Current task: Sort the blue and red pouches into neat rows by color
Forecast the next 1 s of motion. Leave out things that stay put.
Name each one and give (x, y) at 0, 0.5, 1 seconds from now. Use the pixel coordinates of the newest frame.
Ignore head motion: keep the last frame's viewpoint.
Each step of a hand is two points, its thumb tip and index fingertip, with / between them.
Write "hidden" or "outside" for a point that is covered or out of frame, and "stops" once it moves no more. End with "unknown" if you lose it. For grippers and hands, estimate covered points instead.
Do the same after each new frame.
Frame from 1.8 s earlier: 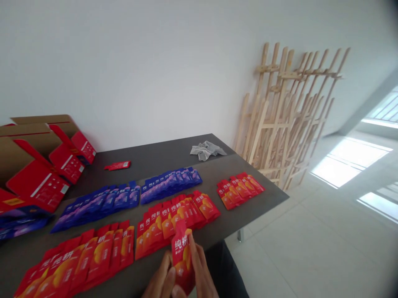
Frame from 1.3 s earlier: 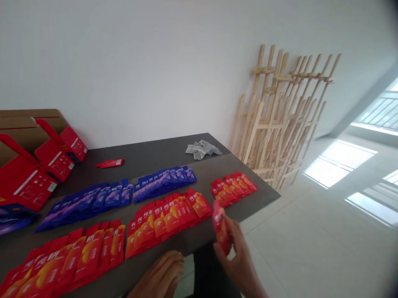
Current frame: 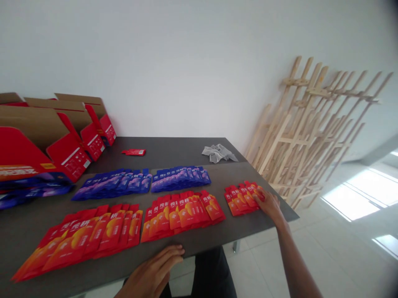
left hand: (162, 270)/(183, 262) (154, 275)/(165, 285) (129, 161)/(137, 158)
right hand: (255, 195)/(258, 190) (259, 201)/(267, 194) (252, 216)/(264, 205)

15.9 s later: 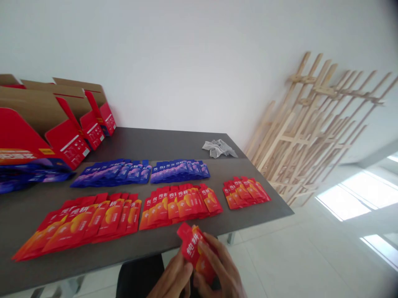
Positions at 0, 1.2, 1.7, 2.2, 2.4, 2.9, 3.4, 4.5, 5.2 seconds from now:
red pouch: (197, 250) (251, 189) (252, 190) (251, 189) (245, 197) (192, 236) (194, 250) (183, 231) (186, 234)
left hand: (186, 263)/(190, 235) (178, 266)/(192, 241) unknown
right hand: (204, 267)/(201, 242) (245, 190)/(248, 185) (246, 191)/(250, 187) (245, 190)/(253, 182) (238, 201)/(247, 188) (195, 251)/(201, 229) (204, 229)/(202, 236) (180, 261)/(183, 268) (195, 263)/(204, 236)

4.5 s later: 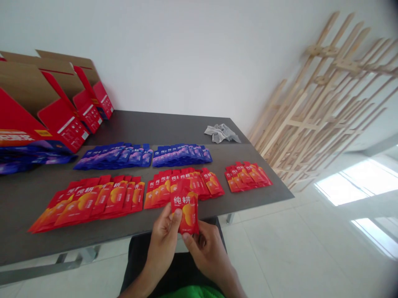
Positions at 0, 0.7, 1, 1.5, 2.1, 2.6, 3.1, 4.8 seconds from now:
red pouch: (185, 210) (188, 213) (190, 220) (189, 228) (191, 228) (245, 195) (252, 172) hidden
left hand: (184, 209)/(187, 206) (194, 216)/(195, 204) (198, 217)/(197, 202) (187, 209)/(192, 201) (184, 209)/(192, 200) (183, 219)/(190, 201) (178, 227)/(189, 214) (9, 171)/(18, 178)
right hand: (182, 236)/(185, 242) (197, 237)/(206, 215) (196, 240)/(198, 215) (195, 245)/(196, 219) (196, 243)/(199, 220) (239, 199)/(246, 188) (248, 173)/(253, 169) (220, 213)/(221, 211)

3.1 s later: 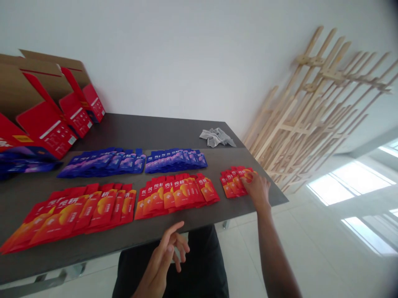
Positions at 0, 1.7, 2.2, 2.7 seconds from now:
blue pouch: hidden hidden outside (81, 199)
left hand: (171, 240)/(183, 224) outside (41, 157)/(29, 174) (74, 194)/(70, 212)
right hand: (243, 178)/(248, 174) (216, 221)/(217, 218) (222, 221)/(222, 219) (190, 241)/(190, 225)

